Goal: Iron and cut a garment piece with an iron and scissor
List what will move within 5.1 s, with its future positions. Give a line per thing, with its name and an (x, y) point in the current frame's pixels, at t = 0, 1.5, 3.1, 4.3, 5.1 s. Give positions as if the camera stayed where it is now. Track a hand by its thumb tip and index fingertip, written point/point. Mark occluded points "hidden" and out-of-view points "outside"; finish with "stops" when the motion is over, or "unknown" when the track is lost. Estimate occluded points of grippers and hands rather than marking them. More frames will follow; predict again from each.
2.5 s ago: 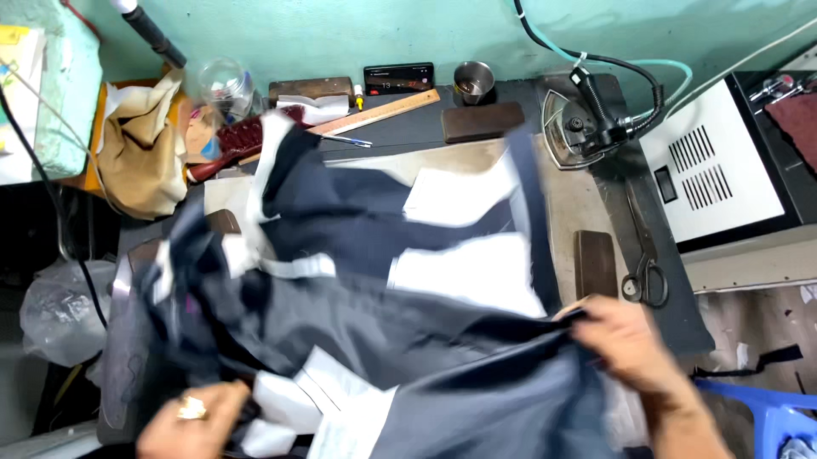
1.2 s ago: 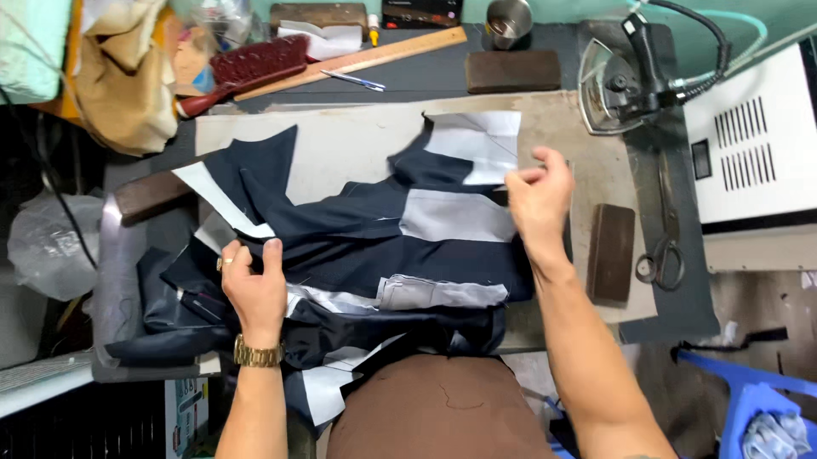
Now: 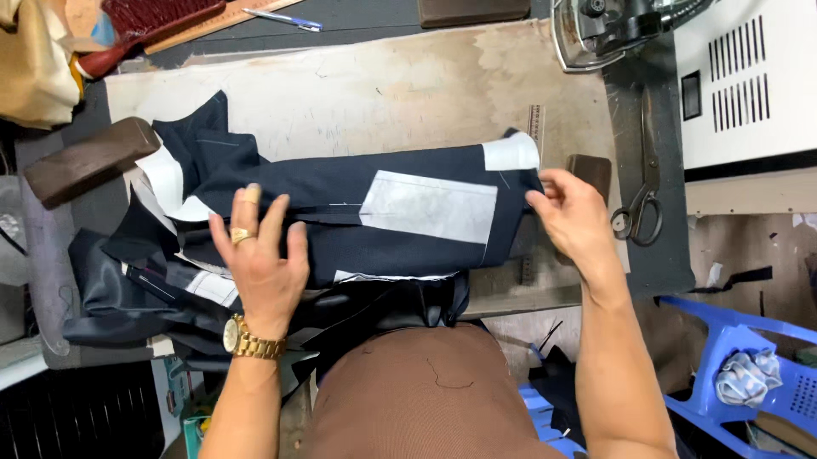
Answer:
navy jacket piece with white interfacing: (338, 242) (322, 261) (315, 263) (337, 229) (277, 237)
steam iron with teal hose: (606, 26) (606, 26) (606, 26) (581, 1) (575, 95)
left hand: (294, 221)/(279, 197) (256, 309)/(252, 322) (138, 195)/(138, 234) (326, 222)/(319, 206) (236, 224)/(225, 199)
right hand: (526, 196)/(533, 177) (510, 252)/(524, 255) (525, 187)/(542, 176) (593, 5)/outside (621, 25)/(637, 44)

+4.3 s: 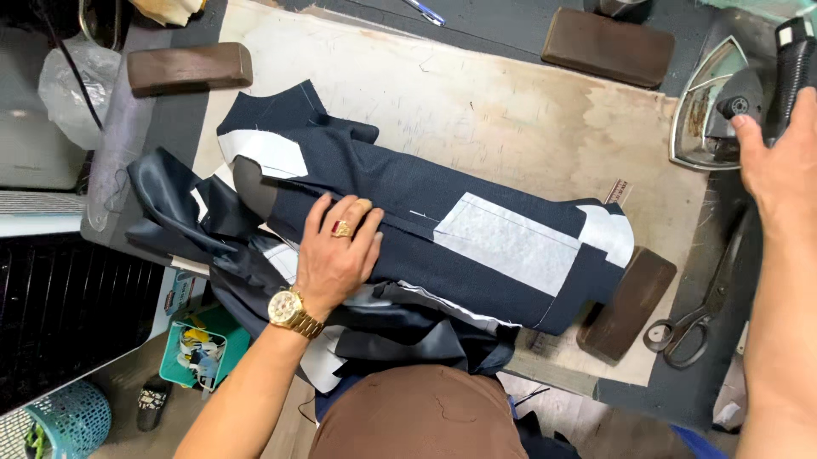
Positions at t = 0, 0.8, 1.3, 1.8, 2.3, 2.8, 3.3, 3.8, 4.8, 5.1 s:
navy jacket piece with white interfacing: (389, 249) (366, 234) (360, 236) (340, 233) (332, 239) (332, 246) (331, 239) (365, 243) stops
steam iron with teal hose: (730, 108) (683, 205) (432, 254) (387, 234) (356, 223) (325, 203) (298, 187) (272, 174) (300, 185) (300, 185)
dark wooden clapper block: (627, 303) (627, 303) (627, 303) (627, 303) (627, 303) (627, 303) (627, 303) (627, 303) (456, 247) (432, 236)
left hand: (378, 229)/(379, 211) (296, 194)/(296, 169) (300, 209)/(300, 139) (294, 211)/(299, 134) (285, 208)/(290, 143) (278, 215)/(286, 140) (183, 138)/(186, 131) (153, 71)/(158, 57) (274, 272)/(283, 269) (453, 292)/(475, 268)
right hand: (741, 116)/(786, 121) (768, 156)/(777, 182) (407, 270)/(452, 255) (356, 250)/(403, 239) (318, 236)/(367, 227) (275, 216)/(324, 211) (232, 189)/(285, 186) (201, 168)/(240, 141) (465, 291)/(474, 263) (403, 234)/(398, 206)

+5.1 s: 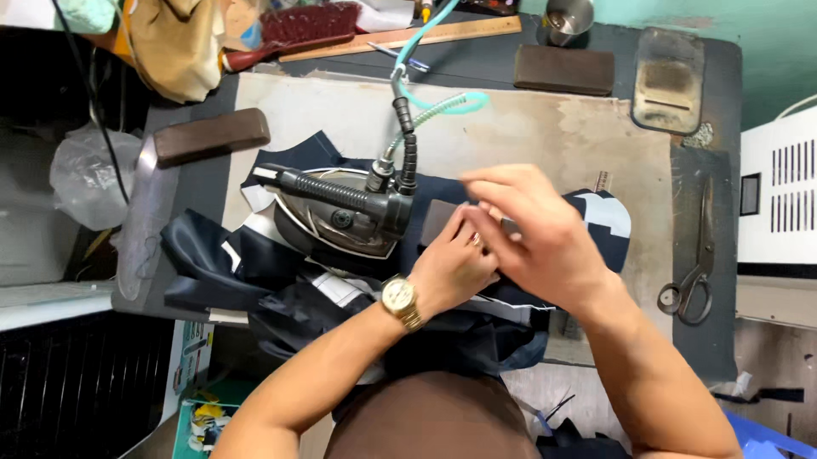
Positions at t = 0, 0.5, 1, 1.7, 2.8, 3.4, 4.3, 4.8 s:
steam iron with teal hose: (338, 210) (336, 210) (498, 251) (706, 212) (672, 229) stops
dark wooden clapper block: (466, 229) (359, 306) (333, 209) (515, 233) (536, 233) stops
left hand: (492, 276)/(511, 246) (364, 337)/(371, 291) (346, 237)/(356, 195) (507, 264)/(541, 263) (449, 252)/(466, 233) (288, 191)/(288, 193) (287, 188)/(283, 215) (312, 193)/(296, 207)
right hand: (462, 214)/(457, 190) (302, 203)/(313, 177) (483, 236)/(497, 211) (726, 178)/(739, 190) (648, 210)/(666, 194) (428, 243)/(432, 234) (302, 251)/(300, 231) (331, 267)/(333, 252)

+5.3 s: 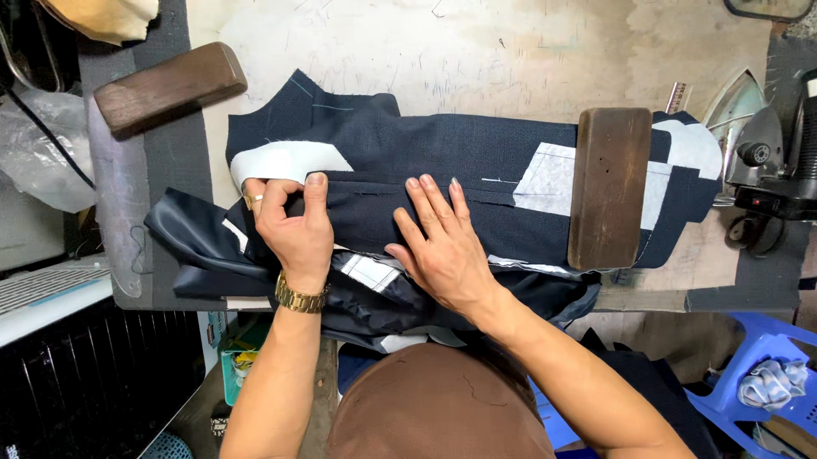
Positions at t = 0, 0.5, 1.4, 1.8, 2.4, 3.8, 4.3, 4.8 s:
navy jacket piece with white interfacing: (389, 223) (407, 210) (410, 218) (406, 213) (416, 204) (413, 232) (391, 236) (391, 246)
steam iron with teal hose: (760, 150) (760, 150) (760, 150) (760, 150) (760, 150) (813, 146) (452, 213) (379, 200)
left hand: (315, 173)/(304, 197) (318, 172)/(305, 193) (309, 170)/(300, 191) (308, 171)/(278, 183) (310, 171)/(287, 182) (307, 186)/(287, 190) (299, 181)/(274, 187) (292, 175)/(270, 155)
right hand: (383, 241)/(394, 209) (382, 266)/(386, 244) (349, 232)/(352, 207) (385, 275)/(389, 258) (387, 211)/(393, 190) outside (457, 217)/(483, 179) (377, 217)/(420, 187)

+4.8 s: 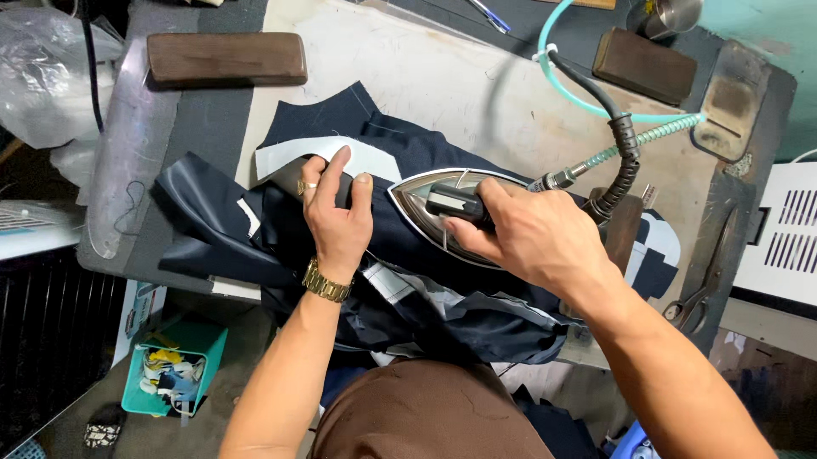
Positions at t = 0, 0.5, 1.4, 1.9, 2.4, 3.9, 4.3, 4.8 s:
navy jacket piece with white interfacing: (402, 261) (411, 264) (401, 266) (421, 266) stops
steam iron with teal hose: (460, 214) (426, 202) (411, 201) (406, 200) (413, 201) (477, 238) (484, 239) (473, 236)
left hand: (360, 173)/(347, 149) (318, 181)/(321, 151) (284, 146)/(297, 157) (212, 134)/(211, 141) (243, 184)/(239, 176) (522, 391)/(508, 396) (512, 390)/(500, 391) (487, 372)/(480, 378)
right hand: (455, 229)/(492, 212) (416, 214)/(458, 199) (397, 213)/(442, 197) (390, 206)/(438, 198) (404, 209)/(444, 196) (426, 220)/(446, 202) stops

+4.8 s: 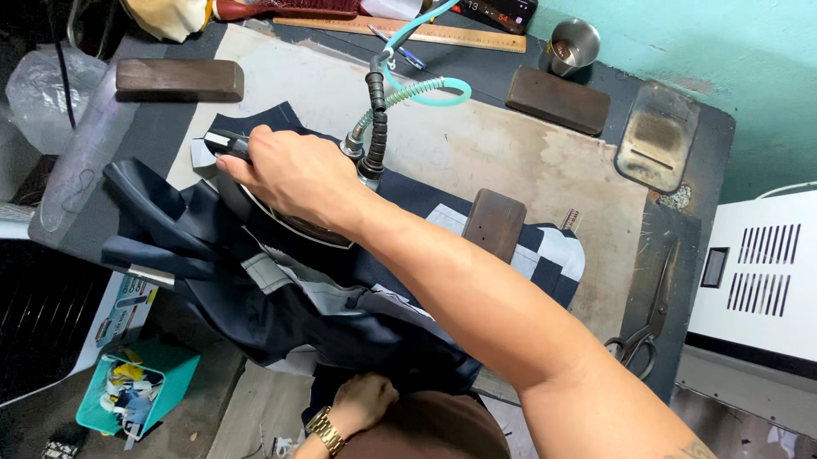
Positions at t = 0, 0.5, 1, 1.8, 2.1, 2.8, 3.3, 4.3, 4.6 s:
steam iron with teal hose: (287, 191) (287, 194) (273, 199) (268, 199) (254, 190) (181, 158) (99, 116) (458, 237) (546, 232)
dark wooden clapper block: (490, 233) (490, 233) (500, 249) hidden hidden hidden hidden (293, 190) (293, 190)
left hand: (394, 393)/(388, 400) (433, 385)/(411, 387) (488, 295)/(479, 300) (419, 228)/(421, 224) (411, 223)/(417, 218) (349, 209)/(363, 200) (272, 192)/(293, 183) (305, 248)/(320, 230) (360, 303)/(372, 304)
right hand: (222, 161)/(272, 165) (220, 163)/(272, 166) (209, 163)/(267, 168) (205, 167)/(266, 168) (198, 161)/(260, 161) (113, 127)/(182, 128) (24, 75)/(92, 75) (472, 220)/(499, 226) (567, 204)/(592, 233)

